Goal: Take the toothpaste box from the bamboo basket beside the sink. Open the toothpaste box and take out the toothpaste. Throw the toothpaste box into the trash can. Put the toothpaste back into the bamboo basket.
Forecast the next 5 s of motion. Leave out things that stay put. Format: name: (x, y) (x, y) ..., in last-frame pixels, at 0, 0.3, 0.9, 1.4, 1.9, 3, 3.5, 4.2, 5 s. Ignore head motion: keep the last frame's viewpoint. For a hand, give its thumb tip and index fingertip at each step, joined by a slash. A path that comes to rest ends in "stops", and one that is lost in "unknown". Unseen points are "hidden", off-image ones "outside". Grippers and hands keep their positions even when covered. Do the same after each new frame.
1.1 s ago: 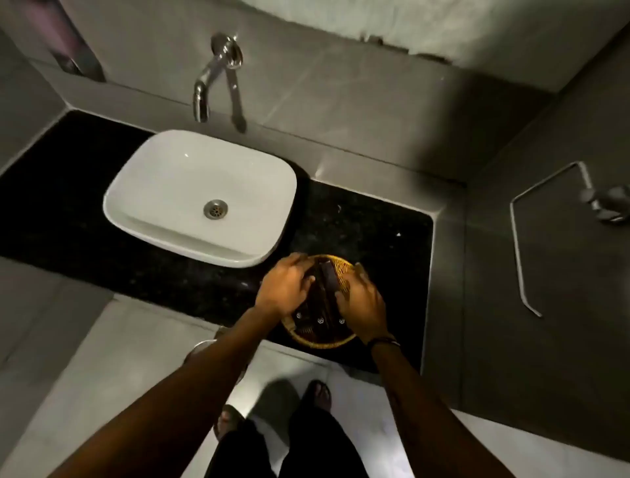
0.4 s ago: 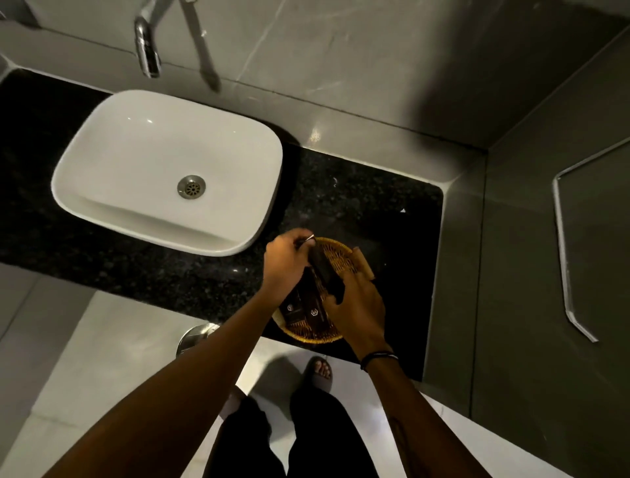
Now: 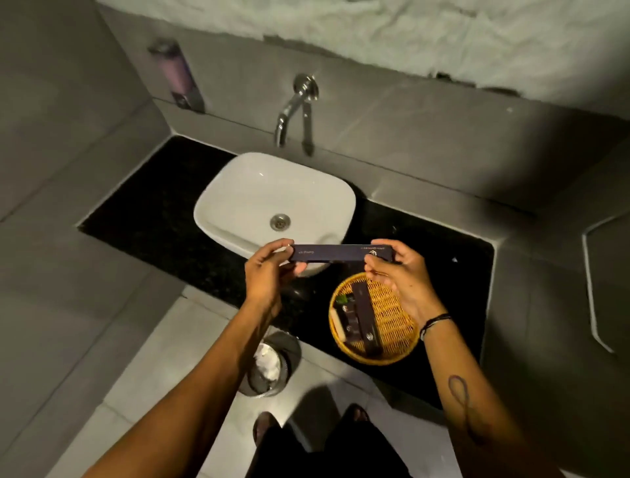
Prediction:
long dark toothpaste box: (341, 253) (304, 228) (236, 218) (192, 228) (204, 245) hidden (266, 367) stops
small toothpaste tube with red cap: hidden hidden hidden (201, 296) (117, 355) (212, 424) (213, 346) (313, 295) (316, 307)
white toothbrush: hidden hidden hidden hidden (106, 323) (216, 396) (229, 343) (380, 297) (377, 300)
left hand: (293, 254)/(294, 246) (245, 250)/(247, 240) (214, 267)/(227, 255) (180, 283)/(191, 280) (99, 355)/(105, 350) (206, 418)/(205, 416) (214, 352)/(212, 343) (315, 295)/(316, 291) (318, 305)/(318, 304)
right hand: (365, 259)/(371, 245) (331, 225)/(333, 212) (206, 213)/(203, 159) (166, 215)/(164, 163) (206, 278)/(210, 270) (244, 361)/(246, 351) (251, 345)/(246, 351) (385, 302)/(380, 302) (380, 304)/(379, 302)

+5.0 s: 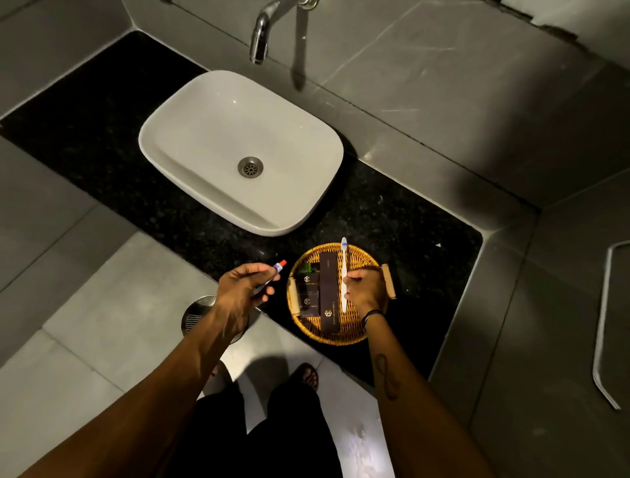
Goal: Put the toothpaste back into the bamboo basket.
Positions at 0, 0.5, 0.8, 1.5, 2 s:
small toothpaste tube with red cap: (273, 273) (292, 275) (320, 278) (360, 289) (360, 289)
left hand: (273, 273)/(273, 272) (285, 285)/(287, 275) (314, 284)/(322, 278) (302, 291)/(307, 292) (288, 285)/(294, 286)
right hand: (347, 280)/(346, 278) (327, 271)/(327, 258) (338, 273)/(337, 265) (360, 264)/(364, 259) (365, 262)/(366, 257)

